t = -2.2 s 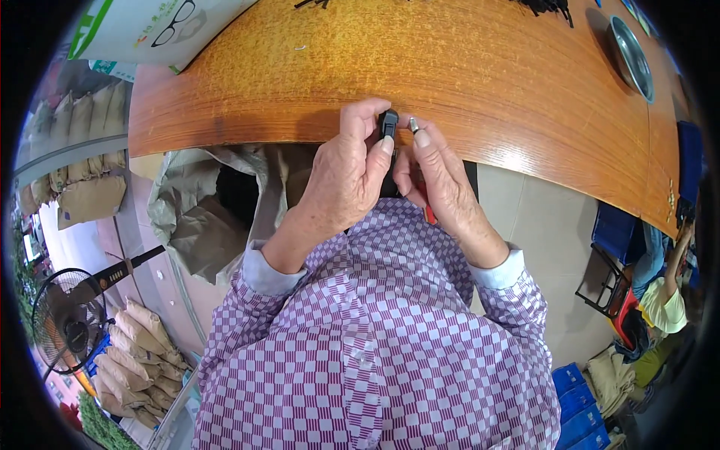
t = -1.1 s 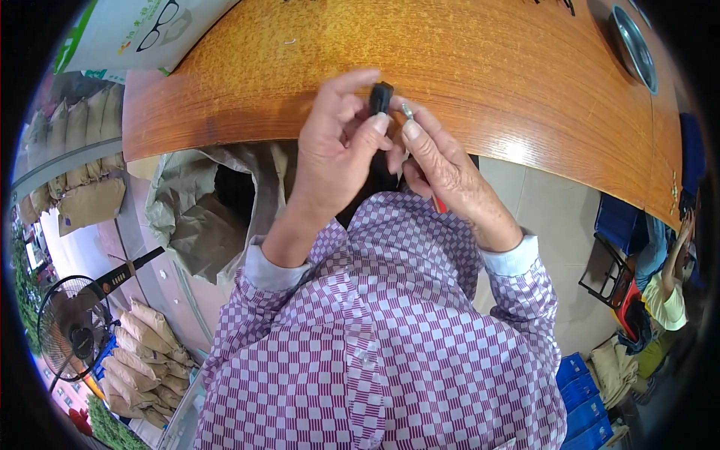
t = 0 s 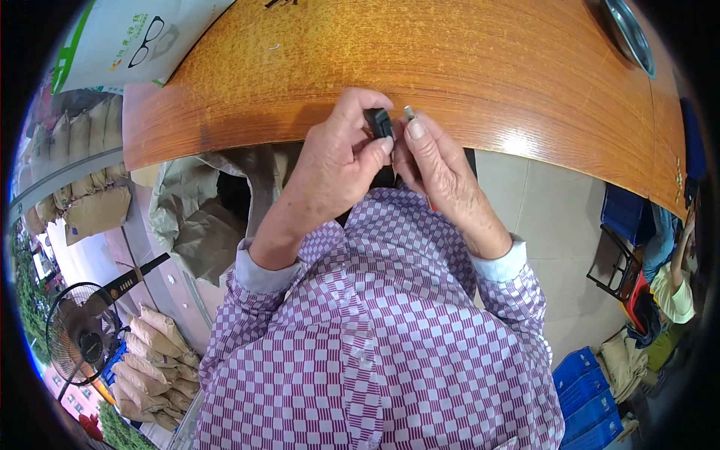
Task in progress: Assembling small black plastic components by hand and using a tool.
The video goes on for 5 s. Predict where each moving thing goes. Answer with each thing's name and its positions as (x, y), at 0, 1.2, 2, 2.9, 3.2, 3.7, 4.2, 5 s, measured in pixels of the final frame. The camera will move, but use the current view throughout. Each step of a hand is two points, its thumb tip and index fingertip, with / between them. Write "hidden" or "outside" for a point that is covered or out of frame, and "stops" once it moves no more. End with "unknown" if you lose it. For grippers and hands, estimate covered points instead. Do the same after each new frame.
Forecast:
red-handled flat screwdriver: (420, 155) hidden (423, 122) (383, 119) (391, 115) (451, 133) (436, 117) (409, 163)
black plastic component: (380, 124) (336, 146) hidden hidden hidden (355, 143) (347, 175) hidden
black plastic component: hidden hidden (379, 114) (368, 108) (373, 107) (374, 105) (379, 134) (383, 107)
left hand: (388, 145)/(392, 108) (330, 107)/(340, 116) (395, 131)/(391, 86) (373, 125)/(365, 99) (379, 118)/(373, 96) (363, 93)/(382, 68) (366, 131)/(386, 107) (378, 127)/(382, 86)
right hand: (400, 132)/(393, 144) outside (391, 99)/(387, 106) (382, 123)/(386, 141) (389, 121)/(390, 137) (422, 109)/(411, 109) (390, 131)/(392, 112) (404, 118)/(376, 109)

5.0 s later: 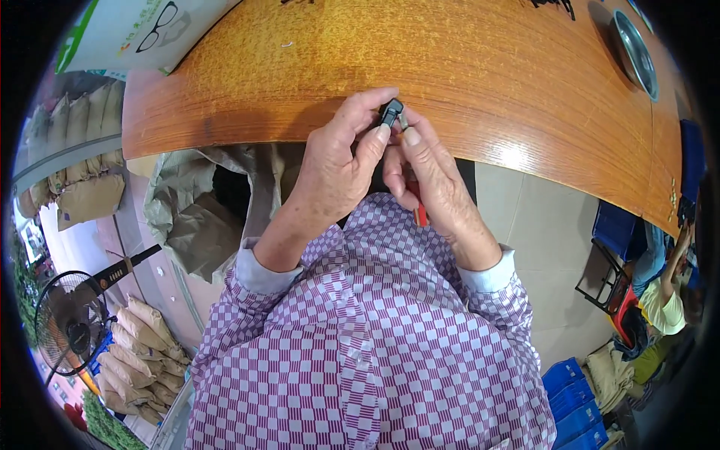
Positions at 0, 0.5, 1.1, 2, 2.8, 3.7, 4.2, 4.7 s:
red-handled flat screwdriver: (413, 171) (406, 166) (426, 153) (454, 135) (394, 122) (457, 136) (463, 142) (434, 123)
black plastic component: hidden hidden hidden (395, 99) (378, 113) (383, 93) (425, 137) (393, 129)
left hand: (384, 133)/(391, 93) (382, 122)/(392, 89) (206, 192)/(200, 173) (391, 97)/(404, 78) (390, 132)/(381, 104) (375, 88)/(388, 57) (420, 130)/(448, 105) (401, 145)/(411, 106)
right hand: (411, 126)/(382, 115) (399, 123)/(372, 107) outside (427, 125)/(423, 135) (394, 132)/(396, 136) (434, 109)/(419, 102) (447, 126)/(426, 112) (404, 122)/(395, 110)

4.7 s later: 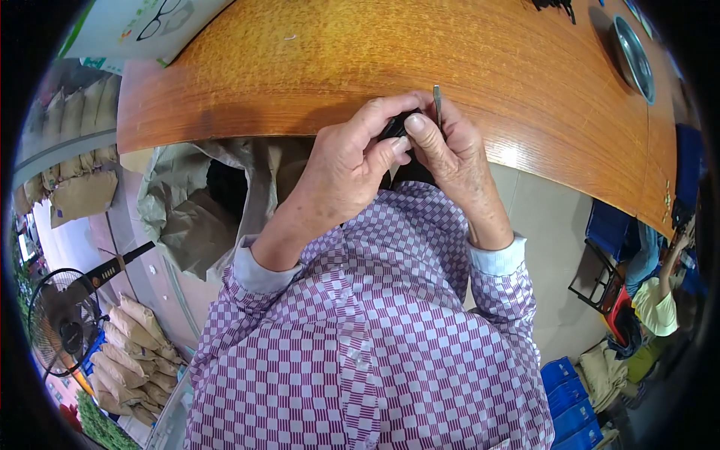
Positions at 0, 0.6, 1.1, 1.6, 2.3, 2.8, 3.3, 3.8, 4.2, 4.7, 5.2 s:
red-handled flat screwdriver: (439, 121) (380, 161) (360, 154) (398, 131) (451, 103) (444, 152) (400, 130) (378, 131) (395, 124) (438, 161) (424, 143)
black plastic component: (398, 126) (353, 102) (334, 99) hidden hidden hidden hidden hidden hidden hidden hidden
black plastic component: hidden hidden hidden outside (381, 61) (395, 104) (372, 120) (362, 121) (383, 118) (370, 101) (385, 144)
left hand: (406, 142)/(416, 103) (348, 118)/(351, 80) (329, 115)/(333, 78) (202, 190)/(195, 170) (358, 75)/(358, 42) (406, 123)/(400, 82) (381, 136)/(377, 97) (369, 137)/(365, 105) (377, 131)/(384, 100) (375, 102)/(382, 72) (373, 133)/(410, 109)
right hand: (409, 119)/(400, 107) (373, 107)/(349, 107) (340, 114)/(324, 107) outside (416, 82)/(412, 89) (415, 147)/(413, 148) (404, 134)/(396, 136) (380, 138)/(373, 138) (396, 133)/(386, 136) (428, 128)/(410, 119) (404, 127)/(388, 117)

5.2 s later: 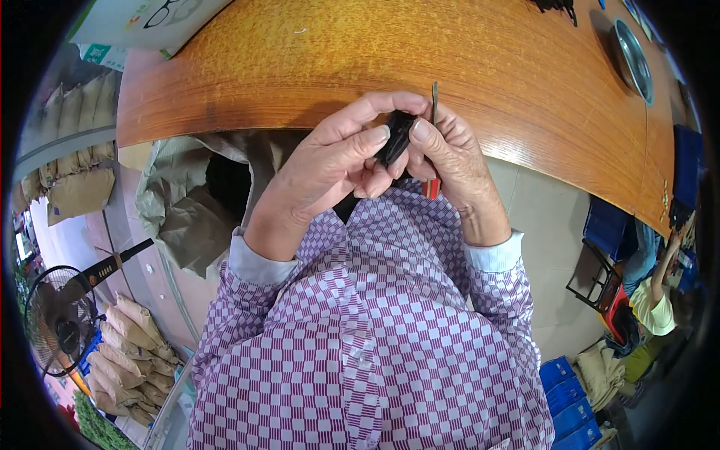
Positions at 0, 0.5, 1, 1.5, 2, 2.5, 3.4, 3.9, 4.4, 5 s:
red-handled flat screwdriver: (433, 137) (425, 111) (416, 164) (409, 152) (441, 70) (462, 11) (435, 95) (401, 100) (416, 90) (470, 130)
black plastic component: (395, 137) (386, 121) (401, 104) (380, 100) hidden hidden hidden hidden hidden hidden
black plastic component: hidden hidden hidden outside outside outside (416, 86) (388, 88) (361, 65) (452, 123)
left hand: (385, 126)/(420, 103) (387, 134)/(393, 92) (394, 120)/(403, 82) (365, 116)/(378, 84) (191, 207)/(185, 188) (293, 120)/(266, 70) (419, 111)/(417, 71) (394, 112)/(392, 79) (382, 86)/(376, 48) (430, 114)/(450, 91)
right hand: (414, 121)/(397, 112) (397, 114)/(387, 103) (416, 118)/(390, 105) (398, 111)/(368, 111) outside outside/(424, 0) (439, 101)/(422, 111) (404, 111)/(402, 121) (406, 98)/(392, 99) (453, 116)/(435, 100)

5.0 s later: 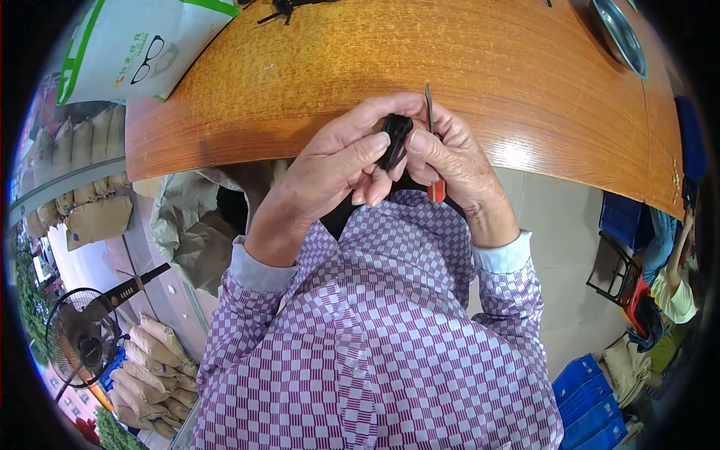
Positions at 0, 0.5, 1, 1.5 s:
red-handled flat screwdriver: (433, 141) (421, 122) (355, 170) (301, 136)
black plastic component: (394, 141) (370, 136) (305, 122) (267, 135)
left hand: (383, 133)/(410, 103) (381, 145)/(391, 101) (327, 135)/(327, 94) (286, 143)/(284, 111)
right hand: (411, 130)/(395, 115) (383, 119)/(375, 109) (335, 127)/(325, 114) (304, 132)/(295, 121)

